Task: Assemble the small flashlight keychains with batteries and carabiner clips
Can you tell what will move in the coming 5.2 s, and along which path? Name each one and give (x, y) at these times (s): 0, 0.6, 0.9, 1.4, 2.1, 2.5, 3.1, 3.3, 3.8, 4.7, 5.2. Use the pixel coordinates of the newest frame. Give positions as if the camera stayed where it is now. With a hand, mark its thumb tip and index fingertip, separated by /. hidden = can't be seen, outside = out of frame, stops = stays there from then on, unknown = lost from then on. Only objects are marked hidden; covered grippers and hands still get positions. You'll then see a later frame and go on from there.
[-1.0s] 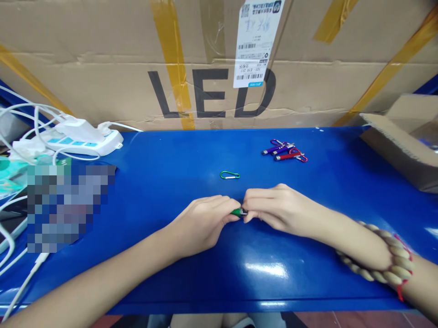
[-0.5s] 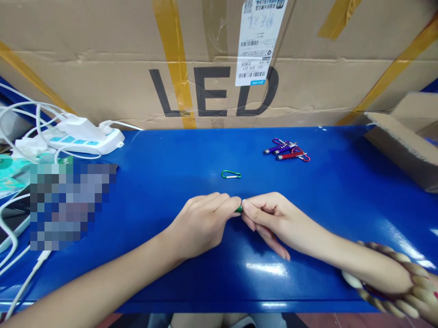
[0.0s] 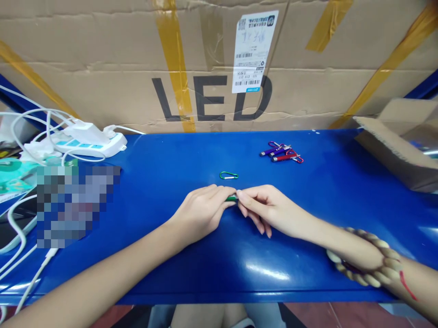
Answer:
green flashlight body: (231, 199) (218, 187) (220, 192) (225, 196) (226, 198) (226, 200) (225, 194) stops
silver flashlight end cap: (237, 196) (245, 188) (248, 186) (243, 187) (243, 189) (236, 196) (239, 185) (238, 185) (237, 187) stops
left hand: (231, 200)/(235, 196) (223, 189)/(225, 192) (227, 194)/(227, 195) (233, 199)/(234, 197) (236, 202)/(235, 200) (234, 200)/(229, 199) (232, 194)/(235, 189) (232, 195)/(236, 189) (228, 195)/(242, 187) (227, 200)/(240, 192) (227, 199)/(240, 191)
right hand: (233, 194)/(246, 214) (245, 184)/(253, 207) (246, 182)/(254, 204) (244, 181)/(251, 204) (245, 184)/(247, 205) (239, 197)/(240, 208) (243, 186)/(250, 199) (242, 186)/(248, 199) (241, 188)/(243, 199) (242, 190)/(237, 197) (242, 190)/(237, 197)

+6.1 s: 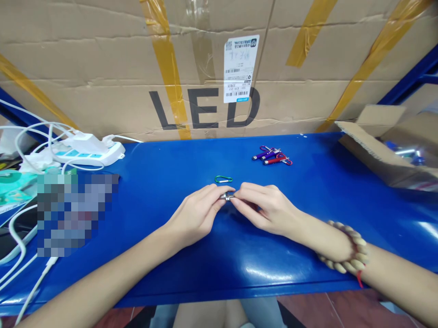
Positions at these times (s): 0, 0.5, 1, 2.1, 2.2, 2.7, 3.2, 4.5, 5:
green flashlight body: (223, 196) (223, 196) (224, 198) (226, 209) (225, 209) (222, 199) (223, 209) (223, 202) (226, 207)
silver flashlight end cap: (230, 195) (230, 195) (230, 195) (231, 207) (230, 207) (228, 198) (231, 210) (233, 203) (234, 207)
left hand: (223, 199)/(236, 192) (223, 199)/(236, 192) (224, 202)/(236, 191) (224, 209)/(236, 201) (224, 209)/(236, 202) (223, 200)/(233, 199) (227, 211)/(233, 214) (229, 204)/(232, 203) (227, 208)/(230, 214)
right hand: (235, 201)/(234, 208) (236, 198)/(235, 206) (235, 198)/(232, 202) (229, 205)/(239, 222) (227, 206)/(239, 223) (233, 200)/(233, 193) (237, 207)/(235, 209) (230, 205)/(235, 204) (234, 208)/(234, 213)

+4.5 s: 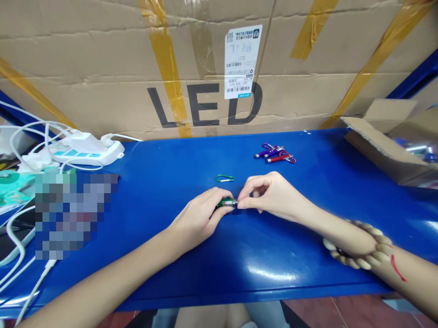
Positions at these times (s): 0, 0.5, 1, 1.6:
green flashlight body: (224, 202) (228, 207) (228, 213) (221, 196)
silver flashlight end cap: (235, 203) (236, 208) (234, 214) (237, 192)
left hand: (231, 205)/(234, 203) (229, 208)/(232, 215) (229, 213)/(232, 218) (225, 199)/(227, 200)
right hand: (233, 206)/(237, 204) (237, 209)/(236, 214) (233, 213)/(241, 226) (234, 191)/(246, 211)

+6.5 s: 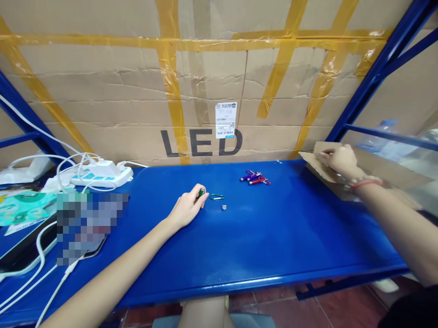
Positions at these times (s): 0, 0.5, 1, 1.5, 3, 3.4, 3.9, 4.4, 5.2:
green flashlight body: (201, 193) (203, 201) (218, 213) (223, 224) (221, 218) (223, 222) (223, 221) (221, 217) (224, 222)
silver flashlight end cap: hidden (222, 192) (225, 212) (229, 223) (227, 218) (229, 222) (227, 221) (227, 217) (229, 224)
left hand: (208, 194)/(205, 197) (213, 203)/(211, 202) (223, 216)/(227, 216) (224, 224)/(225, 228) (223, 217)/(230, 220) (223, 222)/(228, 227) (222, 222)/(228, 223) (223, 217)/(228, 215) (223, 223)/(228, 229)
right hand: (320, 153)/(324, 153) (222, 195)/(221, 191) (224, 210)/(226, 211) (224, 223)/(229, 223) (234, 213)/(229, 217) (230, 218)/(230, 222) (225, 215)/(229, 220) (224, 215)/(227, 216) (233, 215)/(233, 224)

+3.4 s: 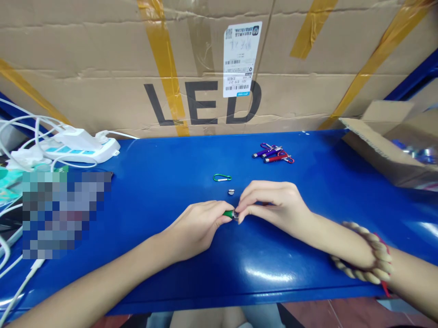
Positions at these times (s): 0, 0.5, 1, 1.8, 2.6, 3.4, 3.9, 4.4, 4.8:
green flashlight body: (229, 214) (228, 213) (225, 207) (230, 216) (218, 195) (220, 199) (225, 203) (228, 210) (229, 215)
silver flashlight end cap: (231, 192) (231, 192) (231, 192) (231, 192) (231, 192) (232, 196) (233, 201) (238, 210) (237, 214)
silver flashlight end cap: (236, 215) (234, 213) (234, 207) (237, 216) (244, 182) stops
left hand: (229, 216)/(234, 220) (227, 216)/(235, 217) (228, 209)/(235, 205) (228, 217)/(235, 224) (223, 196)/(226, 194) (225, 200)/(230, 199) (226, 204)/(235, 202) (227, 210)/(236, 213) (228, 218)/(235, 220)
right hand: (239, 214)/(239, 217) (232, 209)/(237, 214) (230, 208)/(234, 206) (244, 209)/(242, 217) (246, 182)/(257, 195) (236, 196)/(235, 197) (237, 199)/(235, 206) (236, 207)/(243, 212) (232, 211)/(240, 215)

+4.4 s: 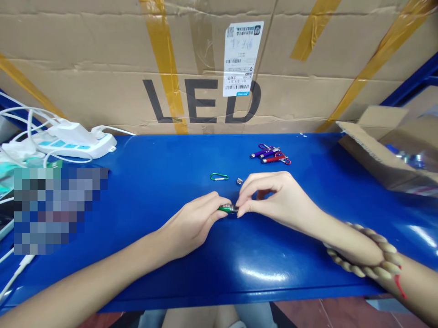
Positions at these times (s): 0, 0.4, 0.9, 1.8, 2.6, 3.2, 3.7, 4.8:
green flashlight body: (224, 209) (225, 214) (224, 208) (218, 199) (221, 214) (218, 208) (214, 204) (215, 201)
silver flashlight end cap: (234, 210) (233, 213) (230, 207) (225, 200) (228, 216) (228, 209) (227, 207) (228, 204)
left hand: (223, 209)/(233, 212) (224, 217)/(231, 220) (223, 210)/(231, 207) (221, 201)/(230, 200) (221, 215)/(223, 219) (224, 210)/(225, 211) (226, 207)/(227, 205) (224, 201)/(228, 200)
right hand: (232, 206)/(239, 211) (228, 210)/(236, 215) (226, 216)/(231, 213) (237, 200)/(231, 199) (231, 212)/(233, 216) (227, 209)/(232, 206) (227, 209)/(232, 204) (228, 204)/(231, 198)

